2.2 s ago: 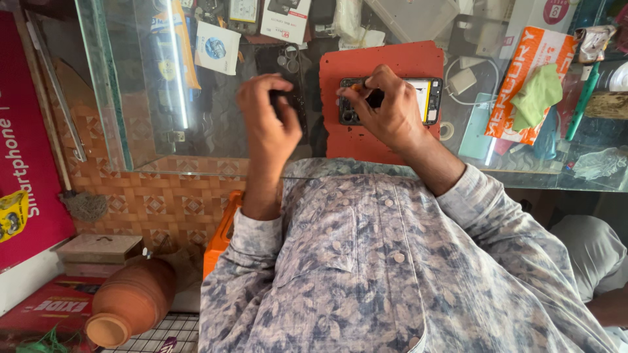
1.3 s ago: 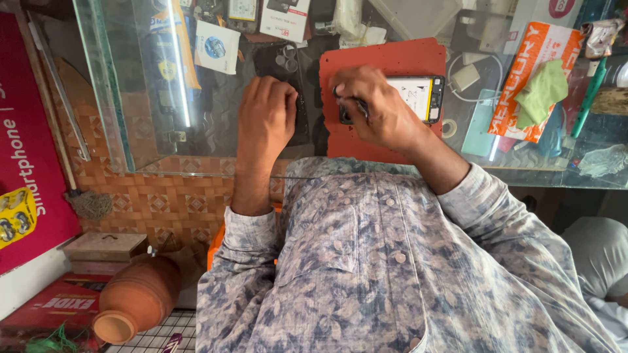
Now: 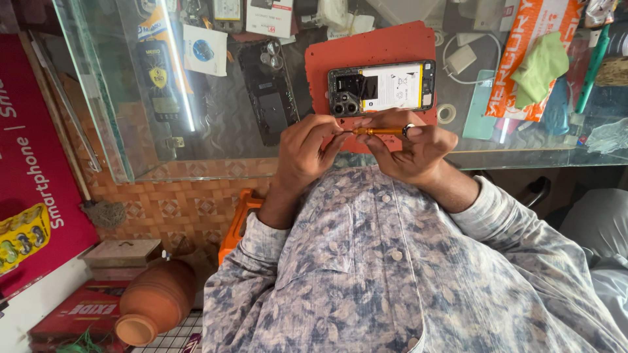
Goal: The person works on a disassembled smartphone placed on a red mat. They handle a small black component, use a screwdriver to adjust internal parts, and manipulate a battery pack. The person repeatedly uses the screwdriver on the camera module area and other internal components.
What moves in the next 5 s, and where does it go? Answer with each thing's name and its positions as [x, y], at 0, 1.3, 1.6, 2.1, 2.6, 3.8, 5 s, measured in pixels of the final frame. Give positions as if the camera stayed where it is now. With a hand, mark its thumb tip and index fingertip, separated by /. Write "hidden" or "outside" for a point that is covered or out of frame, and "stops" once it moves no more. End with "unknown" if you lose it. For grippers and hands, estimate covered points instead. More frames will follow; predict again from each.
orange precision screwdriver: [383, 131] [351, 106] [342, 96] [354, 101] [366, 105] hidden [379, 149]
left hand: [349, 132]/[335, 130] [327, 111]/[330, 101] [328, 111]/[330, 98] [296, 117]/[302, 106] [289, 104]/[291, 97] [306, 105]/[294, 90] [350, 141]/[332, 114]
right hand: [369, 135]/[411, 133] [348, 101]/[349, 95] [344, 103]/[348, 92] [341, 102]/[349, 90] [351, 101]/[364, 85] [346, 101]/[347, 79] [363, 149]/[398, 152]

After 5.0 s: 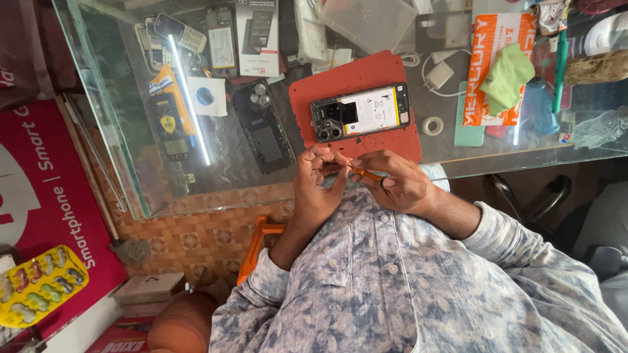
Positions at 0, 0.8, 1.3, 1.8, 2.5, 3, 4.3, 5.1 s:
orange precision screwdriver: [369, 176] [356, 152] [376, 127] [368, 134] [352, 128] [345, 123] [348, 115] [348, 118]
left hand: [347, 169]/[327, 148] [342, 146]/[326, 126] [346, 132]/[324, 118] [349, 134]/[323, 117] [343, 128]/[323, 108] [324, 136]/[318, 97] [279, 141]/[275, 138] [288, 140]/[279, 142]
right hand: [357, 176]/[383, 179] [357, 151]/[361, 150] [372, 129]/[398, 122] [365, 137]/[388, 135] [354, 130]/[360, 124] [353, 124]/[353, 116] [341, 125]/[359, 109] [339, 126]/[353, 110]

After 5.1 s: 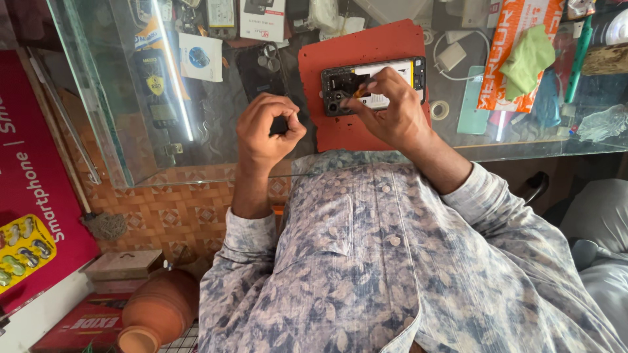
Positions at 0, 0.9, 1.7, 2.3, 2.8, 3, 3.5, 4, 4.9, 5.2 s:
orange precision screwdriver: [362, 90] [429, 123] [453, 109] [449, 129] [433, 136] [434, 132] [470, 113] [514, 119] [466, 135] [468, 133]
left hand: [294, 110]/[285, 111] [383, 116]/[361, 106] [422, 104]/[411, 89] [410, 118]/[397, 101] [418, 128]/[399, 106] [421, 132]/[403, 109] [419, 131]/[398, 108] [418, 129]/[396, 111] [422, 124]/[403, 104] [424, 122]/[403, 103]
right hand: [350, 99]/[370, 81] [411, 119]/[458, 133] [446, 109]/[475, 117] [436, 127]/[443, 123] [427, 135]/[434, 126] [425, 139]/[435, 128] [459, 125]/[455, 131] [483, 119]/[501, 110] [449, 132]/[502, 147] [448, 131]/[499, 147]

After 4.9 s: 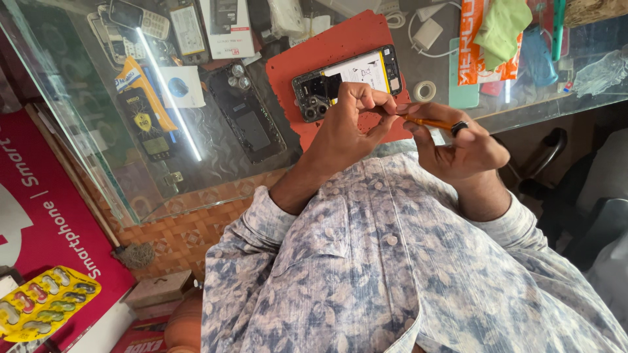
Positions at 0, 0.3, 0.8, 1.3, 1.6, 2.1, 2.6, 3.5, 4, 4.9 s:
orange precision screwdriver: [432, 123] [433, 120] [423, 97] [416, 83] [415, 85] [422, 87] [421, 85] [423, 83] [416, 119] [401, 101]
left hand: [394, 117]/[368, 101] [395, 114]/[369, 100] [396, 97]/[376, 79] [375, 96]/[389, 53] [374, 96]/[386, 67] [296, 97]/[304, 81] [259, 113]/[255, 108] [292, 109]/[279, 101] [366, 116]/[348, 101] [377, 103]/[357, 89]
right hand: [418, 122]/[466, 129] [417, 120]/[464, 130] [415, 97]/[442, 102] [415, 86]/[440, 77] [413, 88]/[436, 81] [399, 87]/[441, 76] [404, 86]/[436, 82] [413, 87]/[443, 81] [404, 116]/[447, 121] [397, 105]/[423, 100]

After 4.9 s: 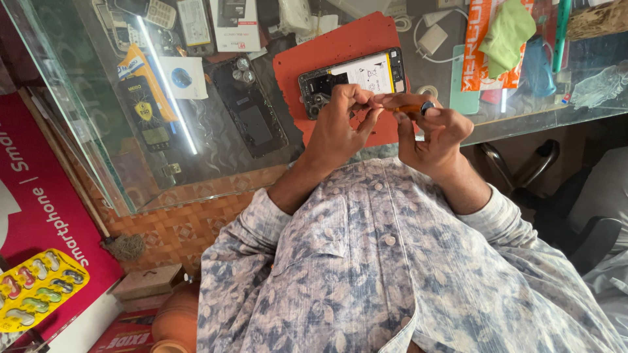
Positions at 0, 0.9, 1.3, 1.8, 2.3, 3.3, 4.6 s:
orange precision screwdriver: [407, 108] [410, 64] [409, 56] [414, 52] [410, 64] [406, 55] [415, 55]
left hand: [381, 108]/[362, 93] [370, 89]/[378, 66] [361, 85]/[369, 54] [232, 111]/[231, 103] [263, 108]/[258, 106] [291, 104]/[274, 96] [381, 80]/[373, 29]
right hand: [402, 111]/[430, 108] [412, 71]/[429, 64] [403, 68]/[429, 56] [399, 64]/[442, 37] [394, 62]/[428, 48] [402, 67]/[430, 53] [414, 62]/[436, 54]

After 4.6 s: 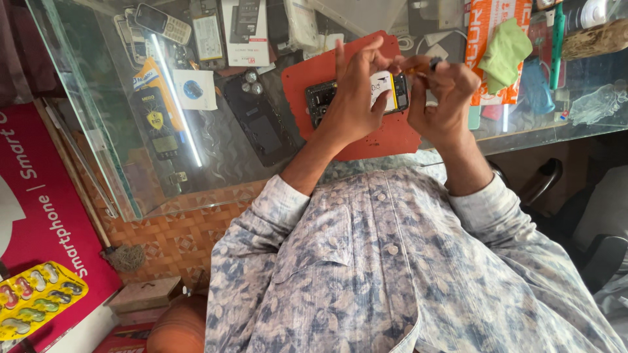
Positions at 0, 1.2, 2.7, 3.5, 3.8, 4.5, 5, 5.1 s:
orange precision screwdriver: [418, 69] [424, 54] [425, 55] [431, 115] [425, 119] [412, 65] [415, 67] [414, 60]
left hand: [386, 92]/[379, 44] [282, 93]/[285, 81] [270, 112]/[264, 109] [367, 116]/[339, 104] [375, 118]/[346, 104] [378, 91]/[385, 43] [364, 90]/[370, 49] [342, 90]/[348, 59]
right hand: [418, 75]/[439, 68] [403, 61]/[443, 43] [416, 62]/[445, 49] [414, 116]/[459, 104] [410, 118]/[455, 125] [416, 74]/[434, 65] [404, 70]/[433, 61] [408, 70]/[429, 60]

